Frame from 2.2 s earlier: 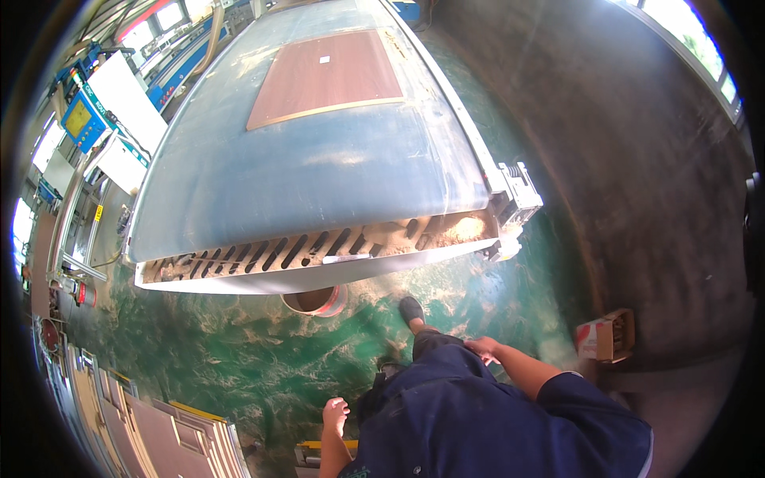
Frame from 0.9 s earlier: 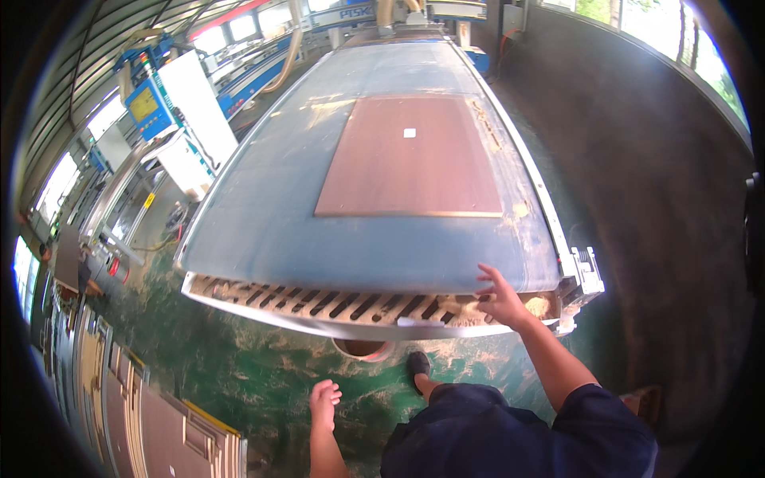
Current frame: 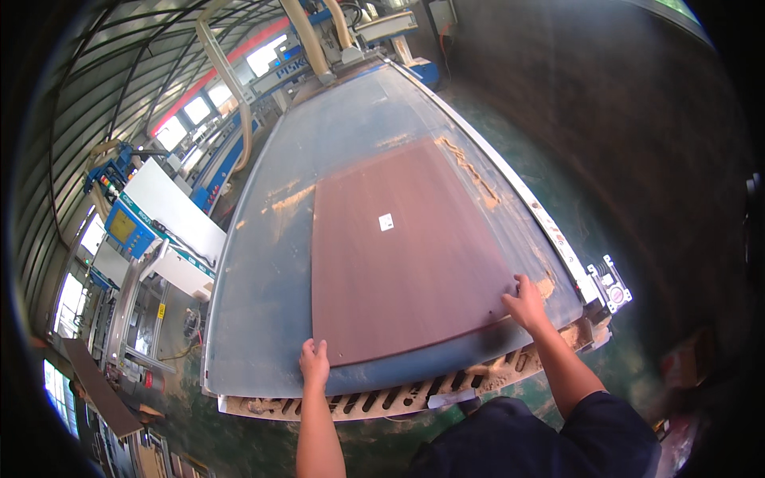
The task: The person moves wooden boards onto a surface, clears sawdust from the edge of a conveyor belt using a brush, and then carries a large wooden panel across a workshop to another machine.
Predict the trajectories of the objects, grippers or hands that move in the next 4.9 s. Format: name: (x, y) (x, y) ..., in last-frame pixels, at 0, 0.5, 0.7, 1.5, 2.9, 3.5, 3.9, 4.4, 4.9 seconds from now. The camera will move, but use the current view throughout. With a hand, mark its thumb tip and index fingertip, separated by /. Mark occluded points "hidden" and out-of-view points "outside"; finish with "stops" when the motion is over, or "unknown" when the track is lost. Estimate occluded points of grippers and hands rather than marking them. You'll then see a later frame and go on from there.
squarish brown wooden board with white label: (394, 233) (393, 295) (395, 354) (405, 384) (404, 384) (279, 443) outside outside outside
left hand: (321, 343)/(309, 341) (330, 388)/(320, 388) (327, 434)/(322, 433) (329, 436)/(334, 439) (313, 427)/(329, 431) outside outside outside outside
right hand: (506, 297)/(517, 278) (528, 346)/(541, 329) (552, 394)/(562, 378) (554, 395)/(553, 399) (550, 318)/(552, 325) (383, 331)/(386, 326) (258, 408)/(265, 406) (230, 470)/(238, 466) outside

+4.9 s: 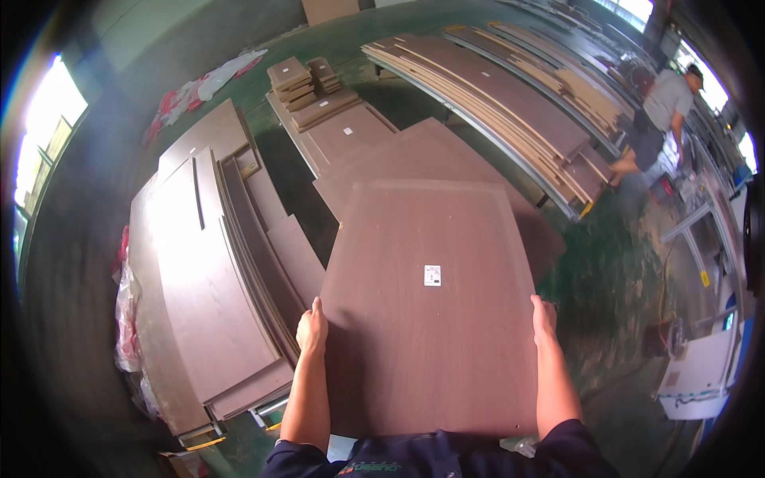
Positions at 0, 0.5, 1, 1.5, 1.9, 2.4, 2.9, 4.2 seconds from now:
squarish brown wooden board with white label: (430, 293) (428, 256) (437, 243) (426, 222) (430, 214) (428, 217) (430, 217) (439, 218)
left hand: (316, 301)/(318, 318) (326, 279)/(328, 298) (345, 284)/(347, 302) (403, 317)/(386, 330) (421, 364)/(405, 373) (421, 325)/(403, 331) (418, 326)/(408, 332) (478, 319)/(475, 324)
right hand: (534, 298)/(532, 311) (526, 249)/(530, 262) (518, 222)/(526, 234) (505, 260)/(502, 244) (508, 275)/(503, 253) (524, 250)/(529, 236) (528, 257)/(533, 243) (534, 376)/(528, 387)

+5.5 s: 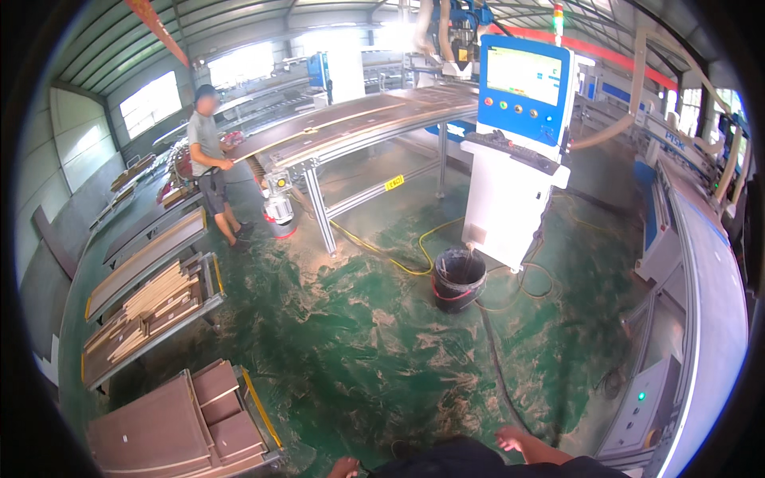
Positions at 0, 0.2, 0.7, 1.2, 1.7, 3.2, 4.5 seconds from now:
long brown wooden panel with edge notch: (305, 119) (305, 119) (305, 119) (305, 119) (305, 119) (318, 128) (274, 145)
left hand: (358, 461)/(360, 461) (364, 401)/(364, 402) (318, 397)/(321, 401) (334, 315)/(334, 320) (336, 247)/(337, 249) (357, 291)/(358, 293) (338, 168)/(344, 174)
right hand: (494, 437)/(492, 439) (479, 416)/(475, 420) (457, 348)/(457, 354) (430, 283)/(431, 287) (431, 241)/(429, 242) (412, 121)/(412, 123) (369, 166)/(364, 171)

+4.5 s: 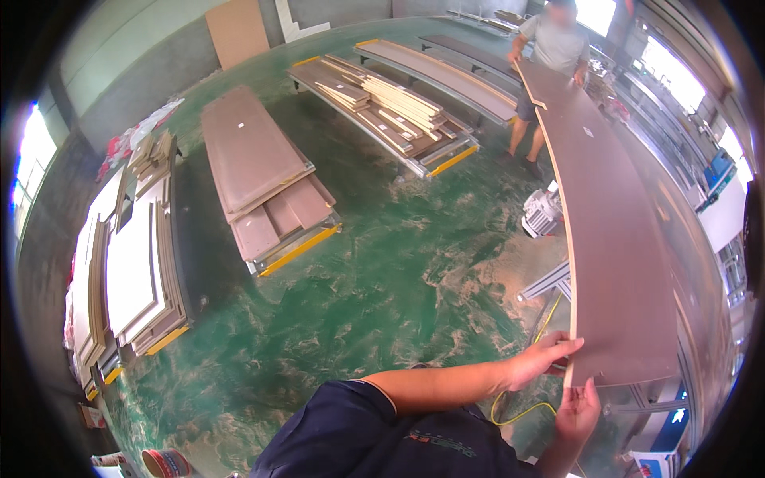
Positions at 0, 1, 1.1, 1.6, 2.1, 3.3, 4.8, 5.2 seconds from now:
long brown wooden panel with edge notch: (598, 173) (430, 124) (406, 119) (340, 123) (294, 144) (243, 131) (249, 146) (249, 153)
left hand: (576, 338)/(577, 341) (292, 206)/(307, 201) (277, 197)/(291, 192) (244, 173)/(256, 174) (225, 161)/(227, 164) (219, 116)/(221, 120) (193, 124)/(192, 128) (193, 123)/(191, 126)
right hand: (594, 381)/(587, 371) (498, 363)/(483, 343) (441, 312)/(435, 303) (296, 250)/(307, 254) (236, 239)/(246, 241) (188, 178)/(194, 177) (213, 139)/(215, 145) (191, 142)/(190, 145)

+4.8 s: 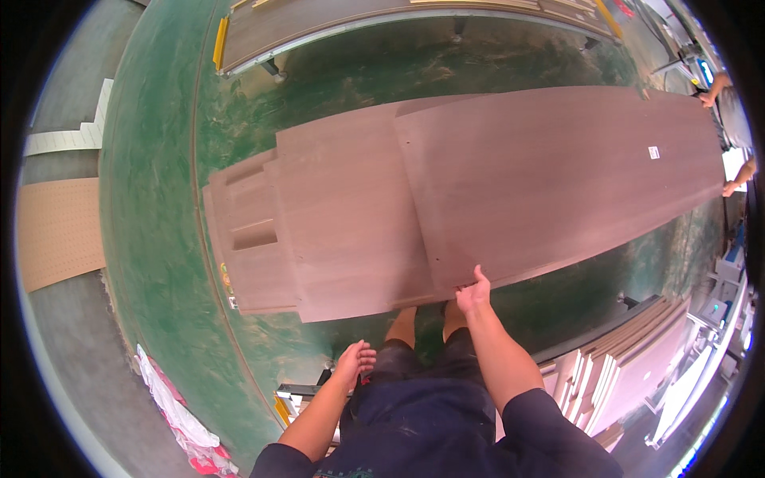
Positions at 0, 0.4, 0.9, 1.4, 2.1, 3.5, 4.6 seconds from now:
long brown wooden panel with edge notch: (580, 171) (561, 179) (561, 179) (561, 179) (561, 179) (561, 179) hidden
left hand: (361, 343)/(369, 347) (354, 344)/(361, 348) (351, 334)/(351, 337) (386, 294)/(385, 294) (537, 269)/(533, 269) (639, 221)/(633, 221) (679, 154)/(679, 157)
right hand: (478, 265)/(464, 265) (459, 335)/(455, 338) (511, 365)/(508, 364) (492, 395)/(487, 394) (567, 355)/(564, 350) (694, 276)/(690, 276) (704, 202)/(703, 202)

